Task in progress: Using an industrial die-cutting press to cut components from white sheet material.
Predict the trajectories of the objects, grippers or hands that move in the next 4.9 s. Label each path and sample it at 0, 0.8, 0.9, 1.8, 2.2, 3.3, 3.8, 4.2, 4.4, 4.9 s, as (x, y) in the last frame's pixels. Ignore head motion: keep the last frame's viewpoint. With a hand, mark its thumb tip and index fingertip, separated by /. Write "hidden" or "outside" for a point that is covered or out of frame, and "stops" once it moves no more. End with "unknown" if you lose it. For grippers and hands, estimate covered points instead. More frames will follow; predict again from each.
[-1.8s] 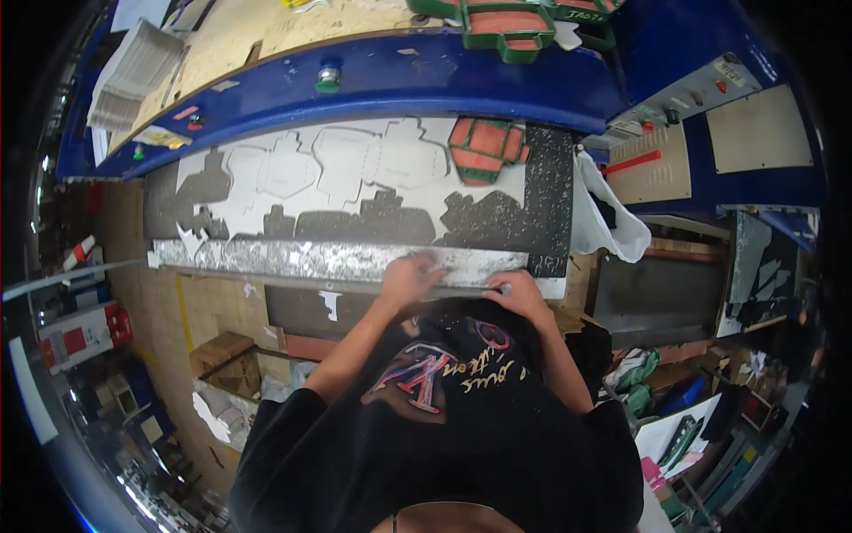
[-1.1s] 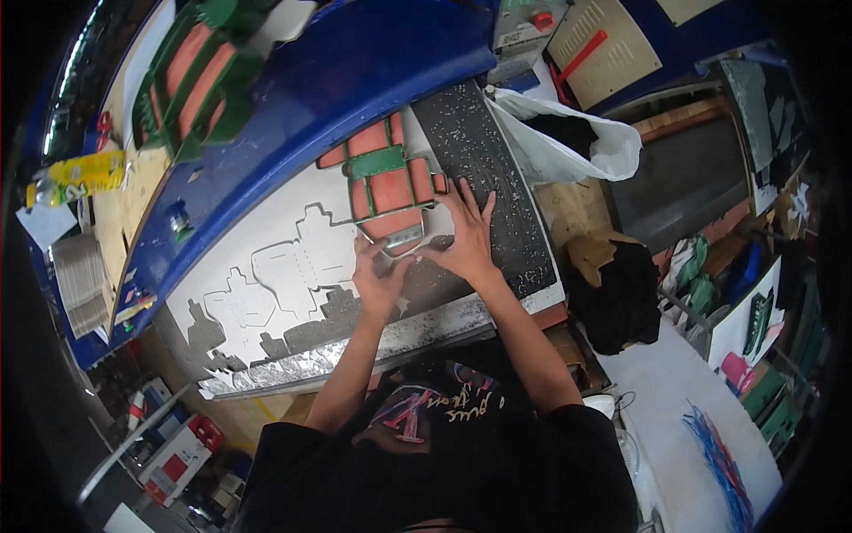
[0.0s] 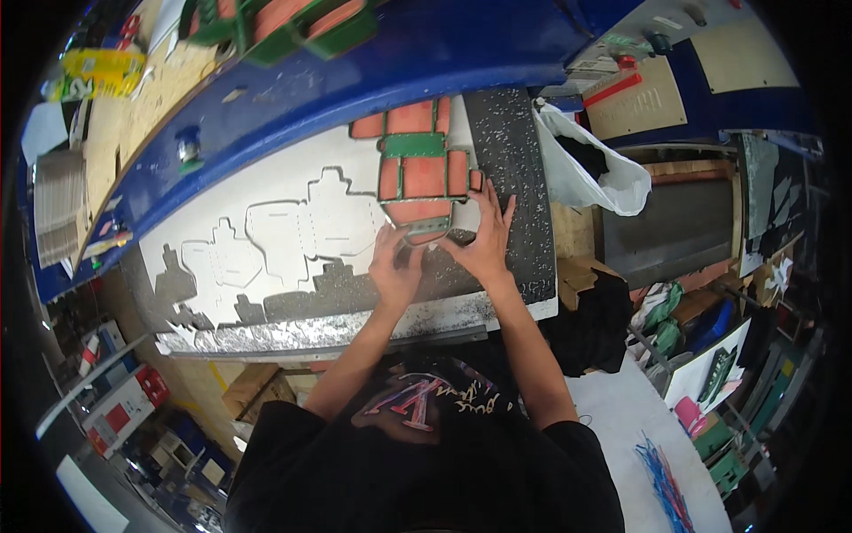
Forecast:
green cutting die with orange foam: (414, 157) (435, 140) (437, 142) (431, 144) (410, 148) (405, 141) (403, 137) (423, 146) (426, 143) (431, 158)
left hand: (421, 244)/(403, 228) (433, 231)/(416, 208) (431, 227)/(413, 205) (427, 225)/(394, 201) (413, 234)/(383, 210) (405, 222)/(371, 200) (408, 217)/(371, 193) (427, 224)/(393, 205) (429, 223)/(396, 204) (330, 217)/(315, 207)
right hand: (436, 235)/(471, 189) (448, 224)/(483, 154) (446, 220)/(480, 150) (434, 219)/(490, 160) (426, 223)/(482, 166) (421, 217)/(478, 161) (421, 216)/(480, 158) (427, 229)/(478, 162) (432, 224)/(481, 159) (452, 267)/(468, 232)

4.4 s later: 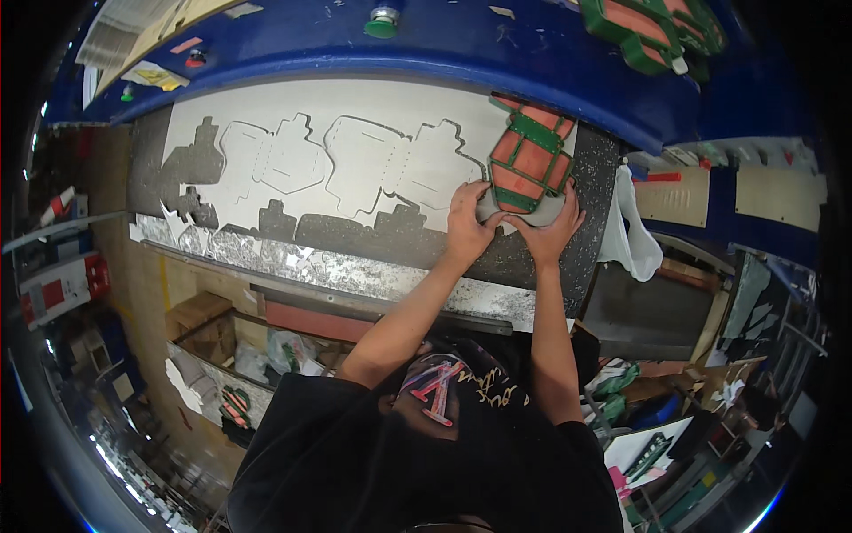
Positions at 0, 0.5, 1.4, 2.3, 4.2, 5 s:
green cutting die with orange foam: (531, 147) (530, 160) hidden hidden (519, 147) (386, 238)
sliding press table with dark cutting mat: (366, 207) (366, 207) (370, 183) (353, 174) (356, 210) (356, 210)
left hand: (501, 213)/(485, 183) (427, 164)/(419, 149) (392, 119)/(369, 136) (452, 283)/(444, 265) (494, 210)/(505, 142) (367, 327)/(344, 269)
right hand: (503, 215)/(567, 180) (506, 260)/(536, 233) (512, 294)/(514, 279) (507, 290)/(518, 273) (501, 270)/(526, 240) (506, 199)/(539, 183)

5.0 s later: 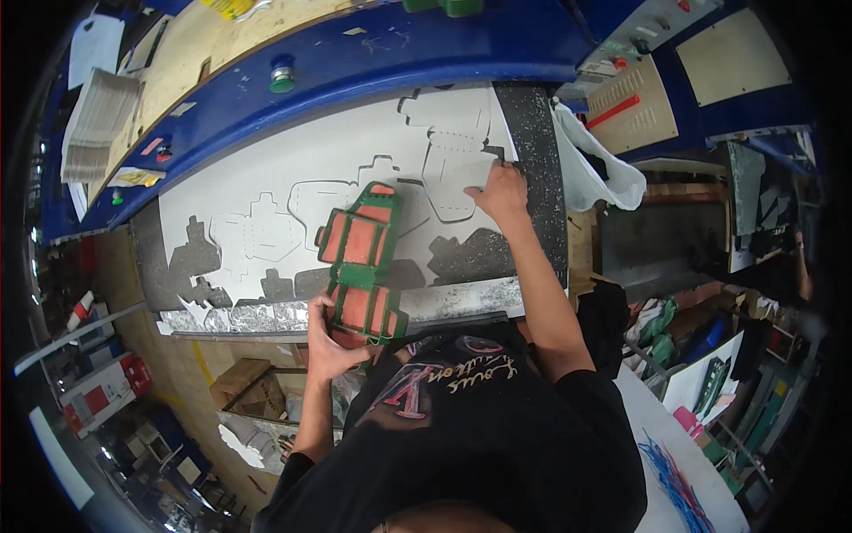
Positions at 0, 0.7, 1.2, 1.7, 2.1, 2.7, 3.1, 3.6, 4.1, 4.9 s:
green cutting die with orange foam: (361, 266) (352, 282) (464, 245) (447, 260) stops
white die-cut piece: (455, 147) (523, 220) (598, 261) (599, 226) (529, 203) (506, 199) (484, 188) (522, 187) (508, 244) (287, 305)
white die-cut piece: (326, 207) (326, 207) (326, 207) (326, 207) (326, 207) (350, 208) (347, 210) (338, 209) (334, 229) (182, 316)
left hand: (374, 347)/(338, 303) (372, 347)/(335, 316) (441, 294)/(440, 255) (407, 252)/(380, 232) (372, 235)/(310, 228) (325, 250)/(330, 257) (318, 257)/(327, 257) (313, 255)/(310, 258) (331, 257)/(338, 260) (307, 332)/(287, 323)
right hand: (472, 189)/(498, 163) (544, 273)/(540, 256) (640, 307)/(642, 298) (638, 282)/(633, 268) (583, 239)/(576, 230) (564, 222)/(557, 217) (546, 198)/(540, 196) (578, 224)/(573, 215) (558, 304)/(558, 291) (332, 342)/(328, 337)

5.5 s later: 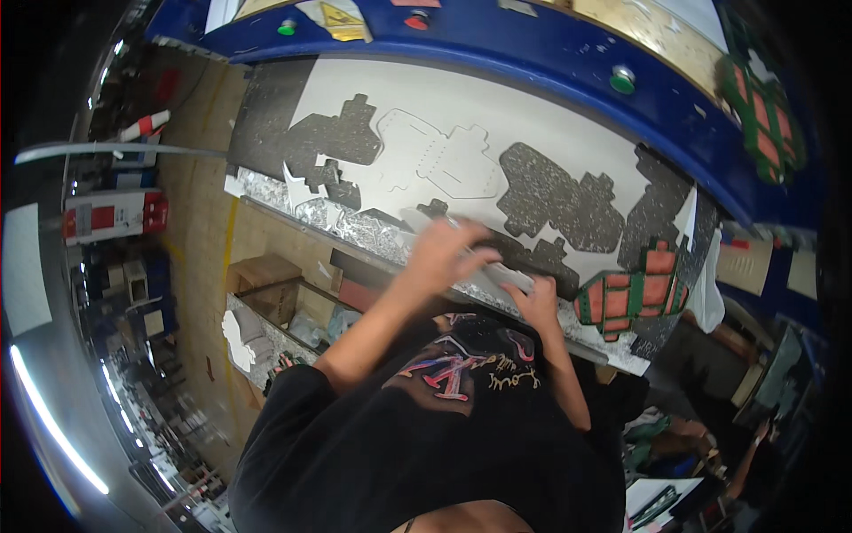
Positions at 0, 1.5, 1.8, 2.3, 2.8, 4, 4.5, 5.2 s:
white die-cut piece: (495, 270) (496, 265) (557, 284) (535, 279) (530, 283) (421, 206) (422, 205) (428, 197)
white die-cut piece: (434, 157) (453, 155) (450, 149) (451, 145) (445, 139) (423, 192) (426, 197) (434, 188)
left hand: (483, 243)/(476, 222) (412, 184)/(383, 150) (404, 161)/(399, 151) (374, 156)/(383, 124) (377, 148)/(388, 138) (382, 195)/(368, 173) (387, 199)/(367, 181) (390, 190)/(379, 153)
right hand: (509, 289)/(514, 277) (507, 307)/(514, 307) (558, 332)/(564, 330) (535, 327)/(543, 323) (529, 321)/(532, 321) (458, 232)/(476, 223) (476, 232)/(486, 228) (478, 229)/(503, 209)

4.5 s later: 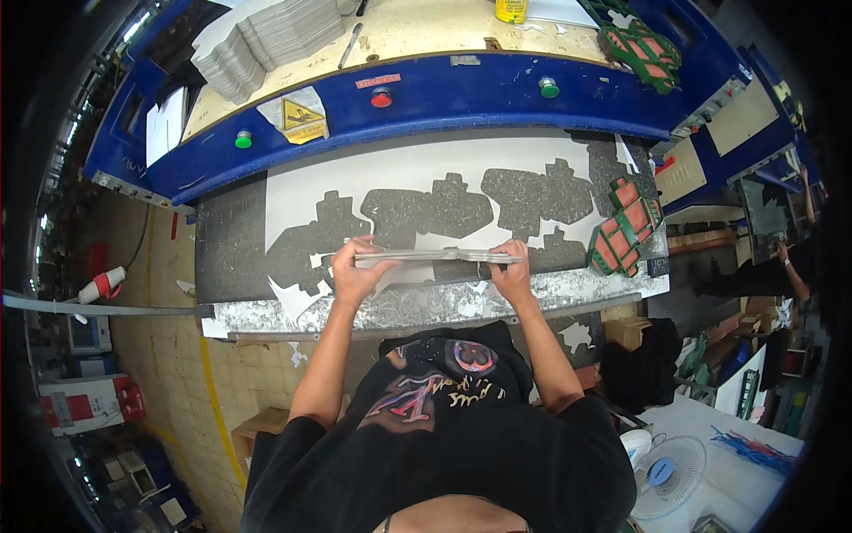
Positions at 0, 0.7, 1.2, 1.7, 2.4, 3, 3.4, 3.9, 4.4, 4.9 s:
white die-cut piece: (433, 255) (437, 248) (440, 244) (461, 249) (424, 233) (419, 254) (428, 247) (251, 32) (258, 4) (264, 23)
white die-cut piece: (426, 255) (424, 243) (386, 197) (447, 199) (431, 215) hidden hidden hidden hidden hidden
left hand: (399, 262)/(375, 252) (398, 254)/(376, 223) (345, 204)/(342, 202) (482, 209)/(482, 152) (368, 224)/(361, 214) (363, 278)/(352, 263) (380, 256)/(362, 249) (175, 84)/(164, 75) (174, 127)/(174, 113) (204, 18)/(204, 4)
right hand: (486, 258)/(494, 247) (485, 257)/(500, 225) (482, 249)/(492, 227) (477, 251)/(513, 212) (475, 243)/(497, 209) (460, 250)/(475, 224) (491, 243)/(491, 230) outside unknown

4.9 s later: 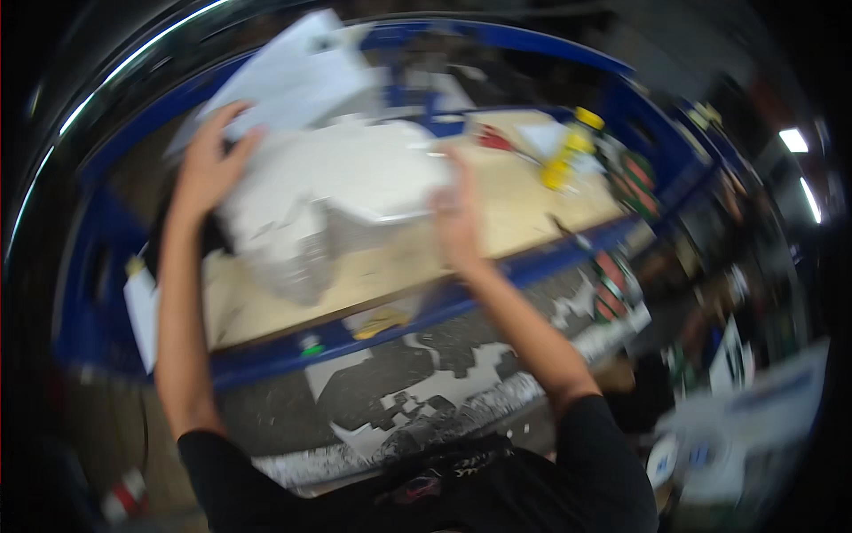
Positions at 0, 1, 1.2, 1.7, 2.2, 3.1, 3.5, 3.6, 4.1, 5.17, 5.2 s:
green cutting die with orange foam: (610, 286) (610, 286) (610, 286) (610, 286) (610, 286) (610, 286) (610, 286) (610, 286) (603, 280) (539, 290) (531, 292)
white die-cut piece: (339, 167) (327, 186) (320, 194) (325, 188) (317, 195) hidden hidden hidden hidden hidden hidden
sliding press table with dark cutting mat: (446, 373) (446, 373) (446, 373) (446, 373) (446, 373) (446, 373) (478, 384) (480, 379) (487, 359) (455, 365) (455, 365)
left hand: (248, 137)/(240, 113) (214, 195)/(235, 183) (203, 199)/(226, 184) (197, 196)/(228, 181) (202, 203)/(234, 195) (336, 393)/(330, 384) (452, 436)/(448, 428) (453, 440)/(447, 430) (457, 438)/(444, 433) (472, 435)/(460, 429) (470, 426)/(457, 421)
right hand: (419, 187)/(445, 144) (445, 114)/(404, 121) (428, 111)/(392, 125) (449, 115)/(398, 123) (478, 377)/(465, 362) (597, 514)/(591, 519) (633, 510)/(620, 501) (653, 500)/(638, 491) (600, 296)/(617, 295) (554, 310)/(561, 281) (545, 311)/(550, 281)

